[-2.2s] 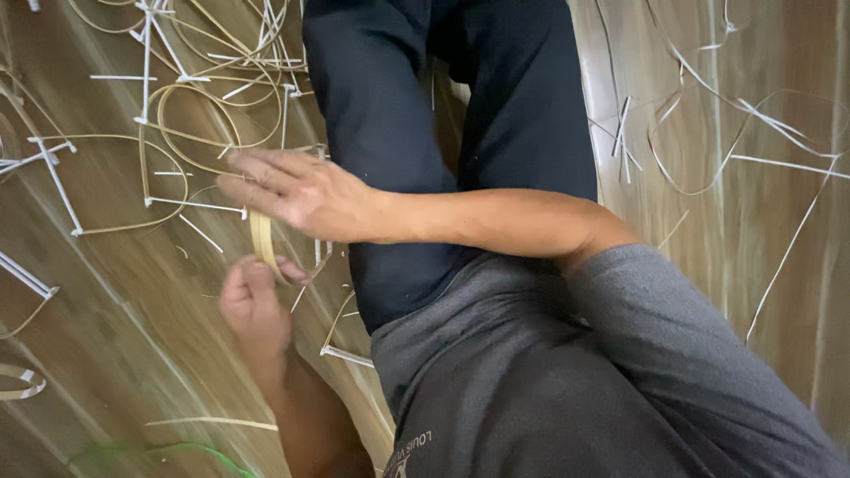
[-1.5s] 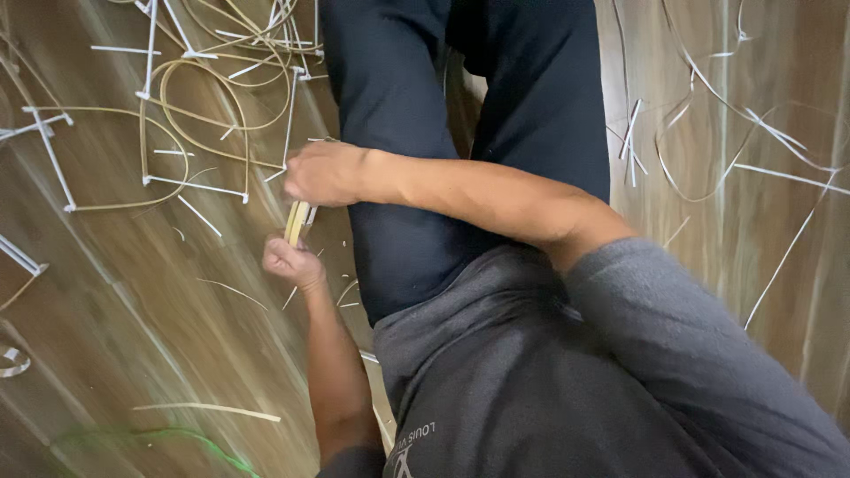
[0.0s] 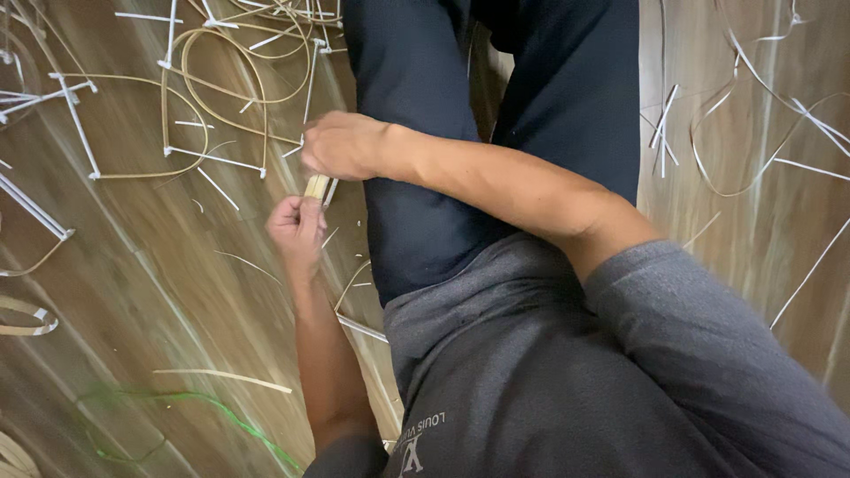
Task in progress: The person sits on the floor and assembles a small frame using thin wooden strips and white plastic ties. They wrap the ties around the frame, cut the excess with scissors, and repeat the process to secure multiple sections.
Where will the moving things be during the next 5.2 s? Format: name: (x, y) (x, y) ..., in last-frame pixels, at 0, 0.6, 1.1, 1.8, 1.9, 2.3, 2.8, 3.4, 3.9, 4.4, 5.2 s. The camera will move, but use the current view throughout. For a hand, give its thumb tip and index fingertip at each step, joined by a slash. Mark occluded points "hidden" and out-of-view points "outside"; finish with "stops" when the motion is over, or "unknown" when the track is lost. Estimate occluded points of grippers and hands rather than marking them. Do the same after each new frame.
bundle of curved wooden strip frames: (319, 189) (314, 183) (323, 185) (321, 195) (323, 195) (315, 187) (292, 149) (296, 109) (303, 110) (293, 110) (424, 116)
long white plastic tie: (663, 86) (663, 86) (663, 86) (663, 86) (663, 86) (663, 86) (663, 86) (663, 86) (667, 100) outside (313, 242)
left hand: (311, 200)/(315, 210) (303, 194)/(311, 202) (308, 193)/(315, 208) (307, 204)/(317, 216) (309, 207)/(318, 217) (297, 194)/(304, 207) (257, 183)/(267, 198) (266, 163)/(276, 186) (273, 160)/(282, 194) (258, 166)/(271, 187) (357, 233)/(372, 234)
right hand: (320, 168)/(330, 167) (313, 161)/(324, 157) (325, 165)/(320, 172) (332, 185)/(318, 185) (330, 184)/(319, 183) (316, 173)/(311, 162) unknown

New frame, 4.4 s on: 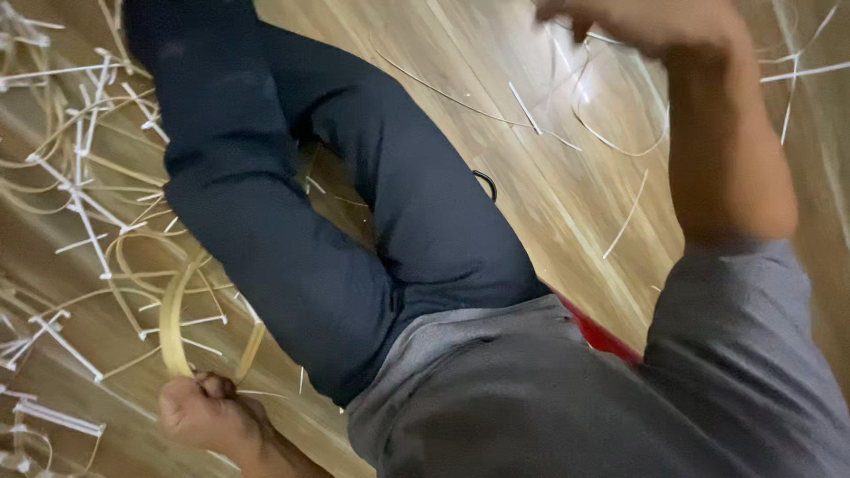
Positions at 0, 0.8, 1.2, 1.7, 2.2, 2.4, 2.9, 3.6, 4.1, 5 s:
bundle of curved wooden strip frames: (189, 319) (179, 357) (111, 382) (139, 369) (245, 325) (255, 314) (253, 311) (246, 319) (321, 338) (324, 256)
long white plastic tie: (564, 56) outside (234, 393) (311, 345) (407, 301) (400, 298) (406, 291) (407, 284) (186, 404) (142, 235)
left hand: (183, 377)/(198, 389) (181, 464)/(212, 443) outside/(125, 476) (102, 475)/(141, 476) (214, 440)/(243, 426) (209, 431)/(242, 417) (201, 419)/(235, 413) (158, 425)/(190, 427) (209, 430)/(234, 429) (227, 391)/(241, 393)
right hand: (543, 19)/(521, 4) outside/(255, 463) (402, 328)/(366, 309) (493, 243)/(492, 221) outside/(286, 441) outside/(277, 452) (281, 450)/(308, 436) (271, 455)/(290, 440) (184, 467)/(156, 438) outside

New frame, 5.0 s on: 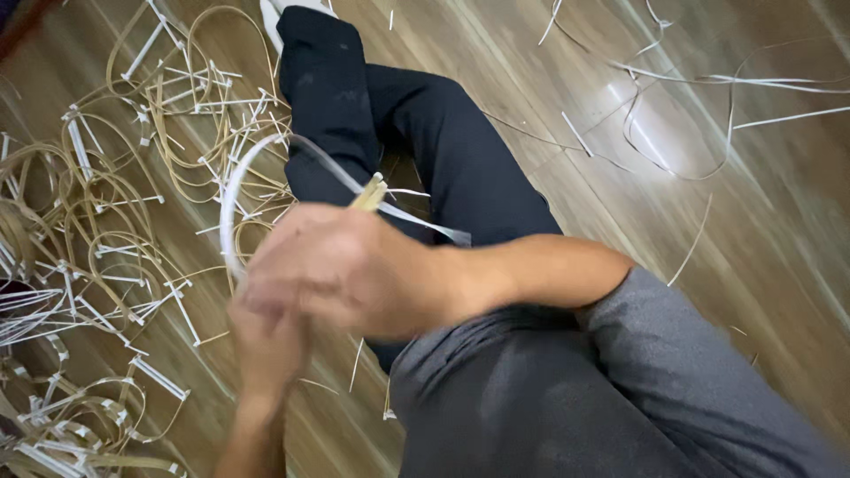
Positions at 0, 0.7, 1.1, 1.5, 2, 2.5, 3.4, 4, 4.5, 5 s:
bundle of curved wooden strip frames: (368, 199) (308, 227) (219, 208) (237, 219) (308, 234) (362, 239) (246, 206) (195, 211) (242, 212) (303, 218)
long white plastic tie: (266, 143) (271, 189) (292, 274) (266, 280) (414, 325) (263, 276) (136, 371) (255, 386) (261, 275) (302, 306)
left hand: (286, 278)/(294, 292) (245, 286)/(261, 296) (159, 251)/(173, 257) (190, 280)/(206, 279) (248, 304)/(268, 302) (295, 308)/(317, 302) (321, 283)/(304, 272) (295, 296)/(282, 304) (205, 267)/(211, 283) (272, 303)/(267, 316)
right hand: (271, 313)/(267, 301) (325, 298)/(312, 293) (374, 349)/(368, 339) (328, 321)/(308, 273) (318, 279)/(313, 294) (246, 270)/(228, 261) (299, 345)/(280, 336) (348, 321)/(331, 324) (344, 334)/(326, 333) (327, 320)/(303, 274)

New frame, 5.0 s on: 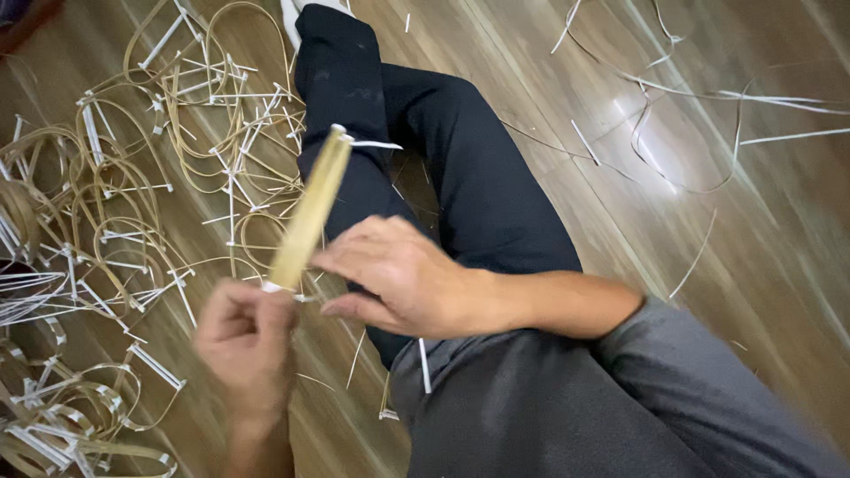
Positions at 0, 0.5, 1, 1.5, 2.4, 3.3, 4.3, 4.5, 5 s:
bundle of curved wooden strip frames: (311, 212) (384, 256) (294, 220) (261, 207) (193, 227) (201, 212) (383, 258) (386, 258) (333, 244)
long white plastic tie: (308, 299) (275, 295) (259, 289) (240, 316) (242, 326) (306, 267) (275, 286) (279, 278) (272, 296)
left hand: (278, 295)/(273, 308) (307, 323)/(319, 320) (305, 297)/(316, 290) (312, 277)/(306, 271) (293, 288)/(288, 298) (148, 253)/(168, 274) (325, 319)/(348, 320) (320, 320)/(342, 313) (315, 310)/(330, 300)
right hand: (332, 313)/(310, 267) (273, 289)/(256, 281) (357, 328)/(341, 306) (314, 328)/(310, 312) (330, 337)/(326, 329) (399, 361)/(365, 357) (254, 281)/(232, 281) (254, 268)/(232, 256) (508, 341)/(475, 281)

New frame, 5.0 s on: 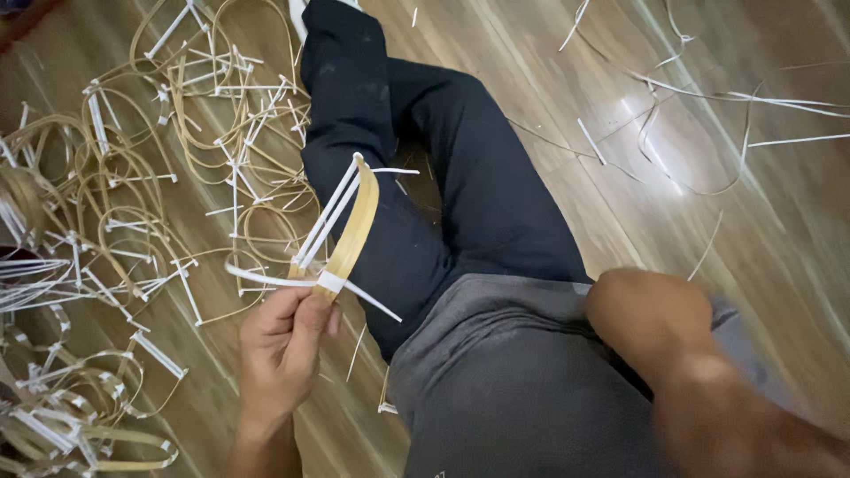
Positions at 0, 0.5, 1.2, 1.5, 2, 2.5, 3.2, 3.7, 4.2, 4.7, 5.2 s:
bundle of curved wooden strip frames: (343, 232) (346, 238) (283, 196) (216, 213) (308, 207) (225, 202) (339, 230) (376, 261) (343, 289) (350, 266) (356, 245)
long white plastic tie: (279, 281) (283, 280) (304, 277) (320, 250) (288, 244) (330, 257) (416, 337) (275, 277) (297, 276) (177, 175) (206, 333)
left hand: (322, 298)/(337, 288) (324, 297)/(341, 290) (305, 273)/(310, 269) (306, 271)/(296, 281) (273, 284)/(278, 295) (172, 236)/(177, 248) (282, 296)/(285, 299) (304, 305)/(324, 309) (320, 300)/(342, 299) (301, 285)/(324, 278) (307, 273)/(325, 280)
right hand: (525, 343)/(495, 280) (446, 333)/(410, 262) (327, 314)/(285, 241) (367, 293)/(329, 248) (345, 283)/(334, 249) (423, 374)/(374, 360) (331, 285)/(322, 299) (260, 261)/(250, 254) (370, 329)/(351, 280) (320, 294)/(304, 279) (368, 289)/(360, 281)

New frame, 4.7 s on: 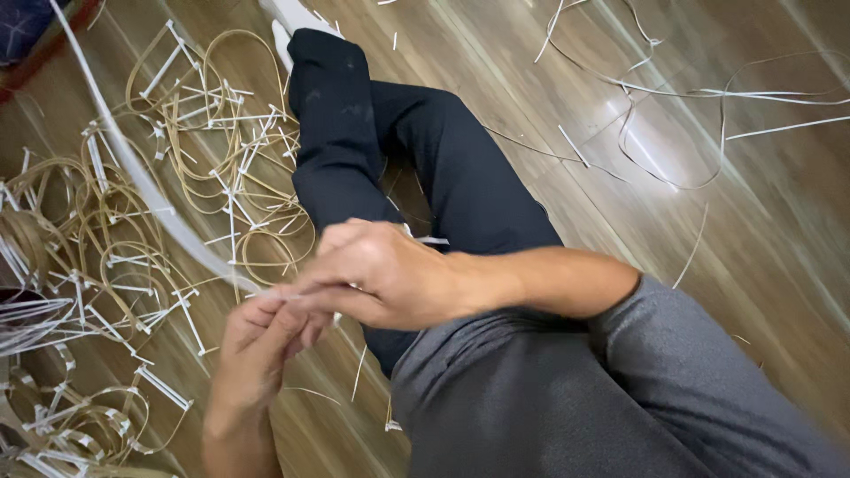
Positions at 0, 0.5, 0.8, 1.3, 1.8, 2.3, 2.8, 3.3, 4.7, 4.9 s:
bundle of curved wooden strip frames: (339, 287) (344, 267) (348, 262) (345, 271) (328, 292) (333, 301) (315, 312) (342, 277) (339, 270) (336, 270)
long white plastic tie: (166, 212) (201, 363) (223, 278) (332, 387) (359, 332) (282, 253) (186, 245) (319, 192) (309, 263) (336, 320)
left hand: (292, 310)/(315, 301) (298, 297)/(316, 303) (302, 296)/(315, 275) (333, 292)/(320, 278) (330, 294)/(308, 284) (336, 306)/(299, 292) (324, 296)/(309, 285) (306, 306)/(314, 312) (317, 306)/(295, 292) (312, 303)/(290, 293)
right hand: (308, 313)/(292, 300) (356, 306)/(348, 299) (355, 299)/(339, 288) (363, 300)/(343, 296) (345, 280)/(330, 259) (300, 285)/(261, 234) (302, 300)/(255, 241) (346, 304)/(353, 271) (343, 315)/(351, 310) (386, 352)/(376, 344)

